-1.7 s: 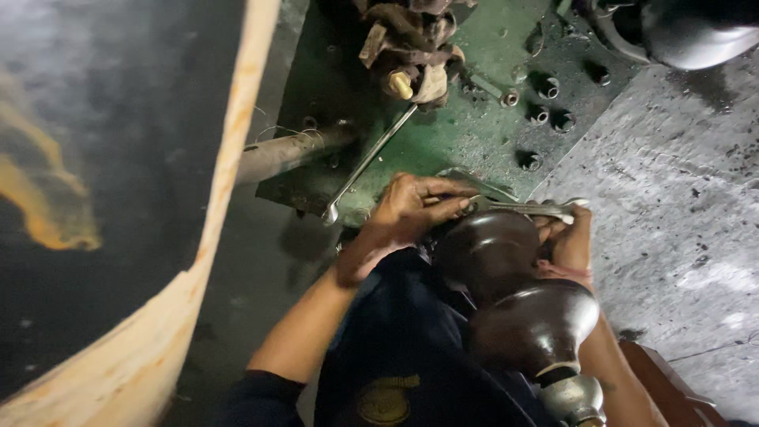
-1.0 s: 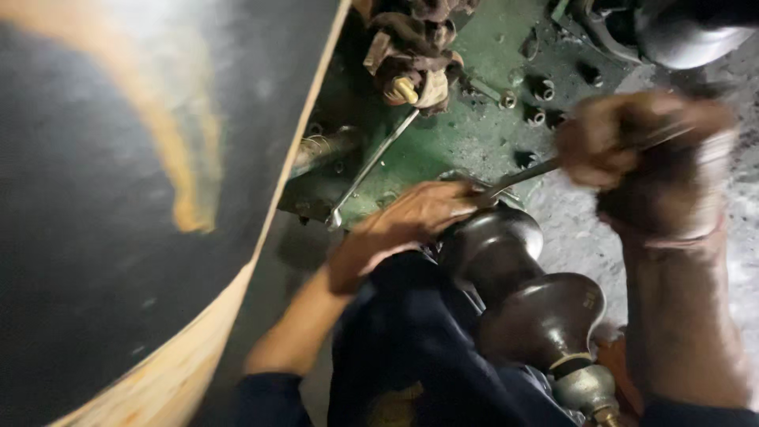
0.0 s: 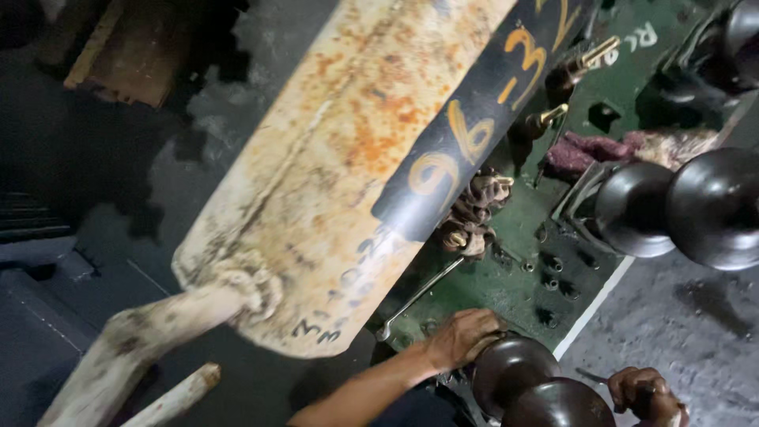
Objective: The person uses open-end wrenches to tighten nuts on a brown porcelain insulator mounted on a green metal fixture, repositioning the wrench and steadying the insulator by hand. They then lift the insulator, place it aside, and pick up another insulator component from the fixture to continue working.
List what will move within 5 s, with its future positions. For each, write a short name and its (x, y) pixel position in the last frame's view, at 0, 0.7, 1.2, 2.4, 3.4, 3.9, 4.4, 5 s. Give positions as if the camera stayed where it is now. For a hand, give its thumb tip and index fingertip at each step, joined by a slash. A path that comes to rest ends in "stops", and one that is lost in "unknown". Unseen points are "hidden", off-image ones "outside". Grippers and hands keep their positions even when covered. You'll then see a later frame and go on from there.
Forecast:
steel open-end wrench: (617, 384) (646, 365) (639, 406) (648, 424) outside outside outside outside
left hand: (497, 346)/(500, 336) (503, 324)/(505, 306) (497, 317)/(502, 302) (480, 306)/(484, 293) (483, 338)/(499, 324) (513, 330)/(523, 306) (515, 305)/(524, 298) (521, 300)/(527, 289)
right hand: (662, 369)/(634, 386) (637, 359)/(633, 351) (615, 383)/(611, 373) (639, 404)/(619, 397) outside outside outside outside

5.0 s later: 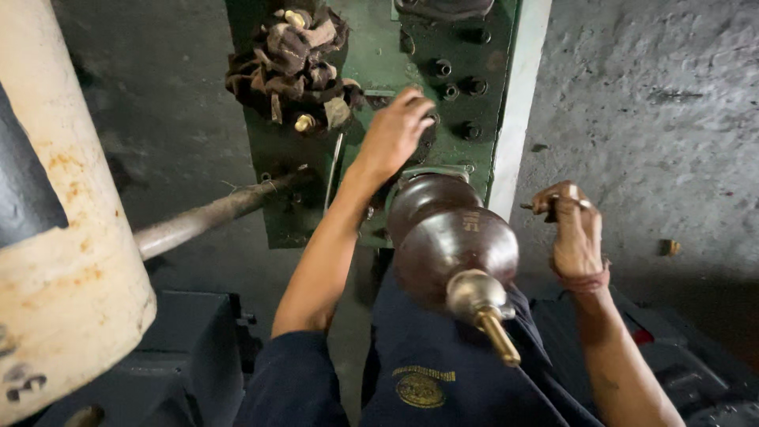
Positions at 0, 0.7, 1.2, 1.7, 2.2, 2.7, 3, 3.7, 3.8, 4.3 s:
steel open-end wrench: (555, 206) (566, 192) (475, 160) (475, 161) (485, 175) stops
left hand: (427, 123)/(428, 107) (360, 224)/(346, 211) (352, 221)/(345, 211) (352, 213)/(353, 206) (355, 218)/(353, 204) (377, 212)/(352, 192) (391, 220)/(355, 190) (378, 216)/(350, 186) (374, 213)/(349, 185) (347, 217)/(351, 187)
right hand: (569, 188)/(540, 201) (550, 226)/(558, 215) (453, 164)/(455, 155) (448, 152)/(454, 133) (431, 162)/(419, 136) (433, 164)/(418, 140) (446, 149)/(431, 126) (443, 156)/(438, 152) (444, 155)/(439, 152) (447, 143)/(439, 152)

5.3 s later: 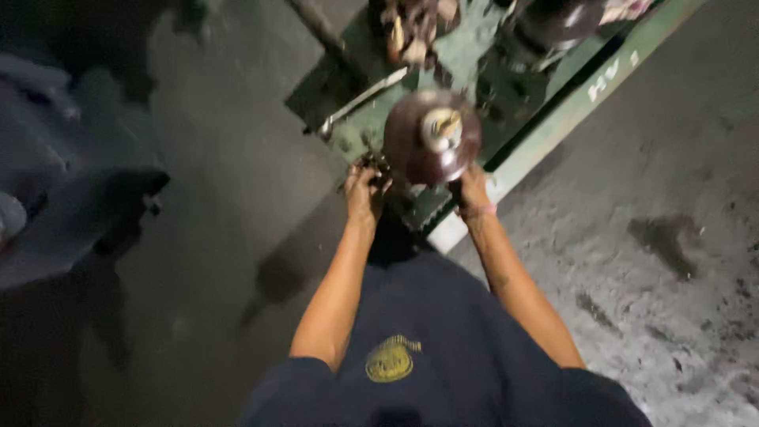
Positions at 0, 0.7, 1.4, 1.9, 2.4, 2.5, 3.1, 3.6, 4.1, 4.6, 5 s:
left hand: (374, 164)/(372, 151) (417, 177)/(427, 188) (412, 178)/(414, 177) (411, 183)/(412, 177) (408, 178)/(412, 175) (411, 177)/(417, 174) (408, 173)/(410, 160) (411, 171)/(418, 162) (412, 182)/(416, 167) (414, 178)/(424, 169) (411, 176)/(408, 166)
right hand: (453, 153)/(449, 152) (450, 157)/(445, 155) (435, 176)/(429, 170) (426, 178)/(422, 169) (429, 177)/(423, 166) (425, 182)/(422, 166) (452, 165)/(445, 156) (467, 151)/(441, 146) (467, 151)/(455, 144) (452, 154)/(446, 143) (424, 173)/(418, 167)

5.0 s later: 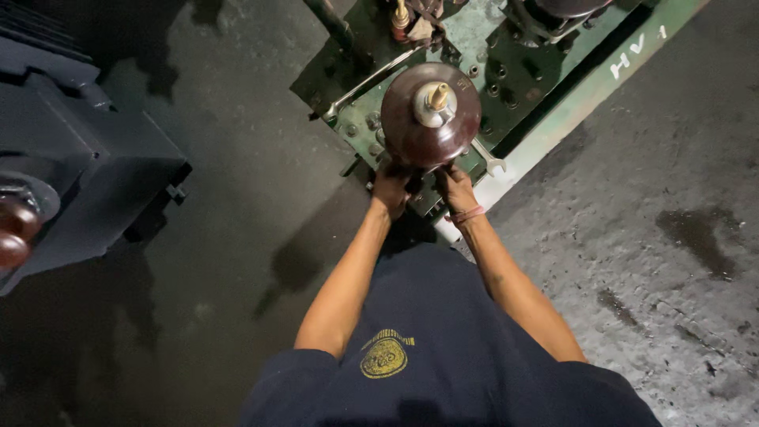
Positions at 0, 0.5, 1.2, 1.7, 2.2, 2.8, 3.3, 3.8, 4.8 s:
left hand: (418, 163)/(415, 152) (389, 152)/(398, 145) (393, 156)/(400, 150) (371, 191)/(375, 193) (437, 86)/(444, 71) (442, 103)/(444, 101) (373, 111)/(379, 110) (384, 107)/(394, 104) (415, 119)/(428, 107)
right hand: (431, 160)/(426, 153) (429, 162)/(423, 152) (408, 178)/(419, 163) (415, 218)/(417, 201) (477, 129)/(494, 121) (466, 167)/(473, 172) (430, 165)/(429, 167) (442, 169)/(442, 165) (445, 188)/(446, 178)

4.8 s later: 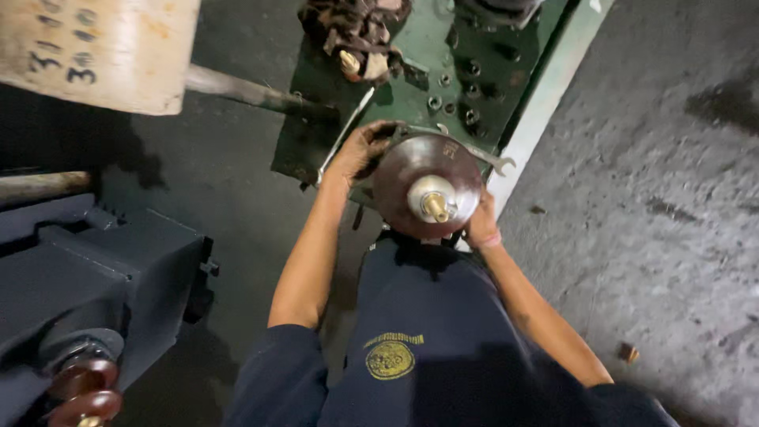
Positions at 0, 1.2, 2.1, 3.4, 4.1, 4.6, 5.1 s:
left hand: (399, 143)/(407, 123) (409, 125)/(421, 106) (393, 114)/(389, 100) (358, 184)/(362, 170) (366, 184)/(370, 172) (361, 180)/(363, 168) (360, 179)/(357, 168)
right hand: (455, 194)/(451, 182) (452, 156)/(444, 147) (455, 180)/(454, 177) (433, 163)/(437, 138) (438, 148)/(447, 128) (427, 126)/(445, 128) (432, 143)/(430, 141)

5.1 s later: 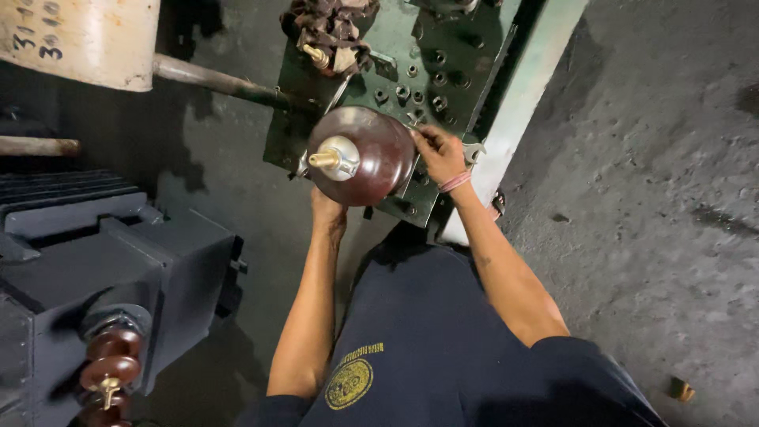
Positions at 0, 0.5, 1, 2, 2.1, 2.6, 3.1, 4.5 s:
brown porcelain insulator with brass stud: (361, 155) (361, 155) (361, 155) (357, 153) (356, 152) (368, 144) (368, 142) (358, 153)
left hand: (343, 170)/(343, 161) (346, 171)/(343, 162) (355, 173)/(351, 167) (361, 163)/(344, 143) (375, 162)/(345, 139) (363, 141)/(337, 127) (352, 156)/(328, 134) (363, 128)/(332, 122)
right hand: (414, 135)/(414, 134) (417, 144)/(420, 125) (420, 150)/(426, 133) (463, 152)/(484, 131) (435, 164)/(464, 127) (372, 163)/(374, 110) (373, 157)/(377, 104) (475, 116)/(497, 101)

